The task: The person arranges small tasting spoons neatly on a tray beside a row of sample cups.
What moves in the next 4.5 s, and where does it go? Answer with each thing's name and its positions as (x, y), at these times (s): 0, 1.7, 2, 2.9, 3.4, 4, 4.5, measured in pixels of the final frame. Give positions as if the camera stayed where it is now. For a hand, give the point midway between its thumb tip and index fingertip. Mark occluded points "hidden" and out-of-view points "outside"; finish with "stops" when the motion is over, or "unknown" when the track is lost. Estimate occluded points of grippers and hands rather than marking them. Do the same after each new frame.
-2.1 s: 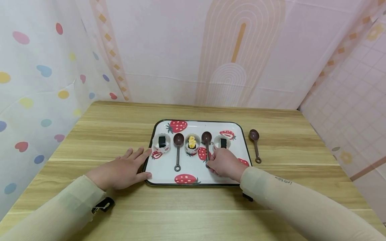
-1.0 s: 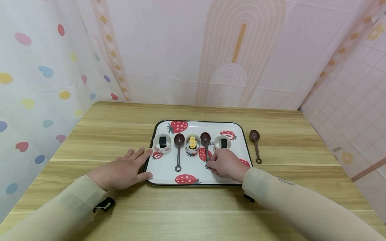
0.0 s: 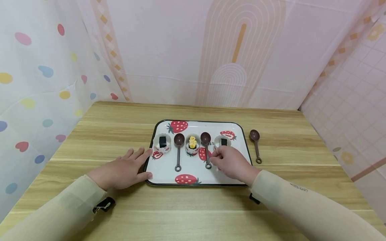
right hand: (202, 160) (209, 140) (211, 140) (216, 140) (222, 139) (228, 139) (232, 139)

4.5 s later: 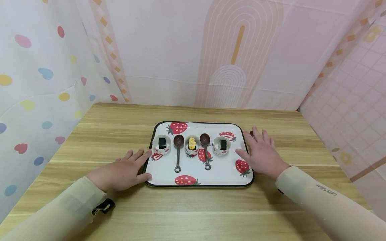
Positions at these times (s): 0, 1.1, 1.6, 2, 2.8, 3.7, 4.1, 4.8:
right hand: (231, 140) (242, 142) (245, 145) (247, 147) (248, 153) (248, 159) stops

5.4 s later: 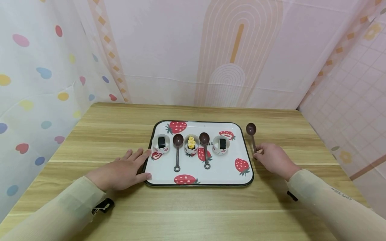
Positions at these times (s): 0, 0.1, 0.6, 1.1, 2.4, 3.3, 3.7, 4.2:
brown tasting spoon: (253, 138) (253, 137) (246, 139) (241, 143) (236, 147) stops
right hand: (244, 154) (243, 154) (237, 155) (232, 160) (228, 165) stops

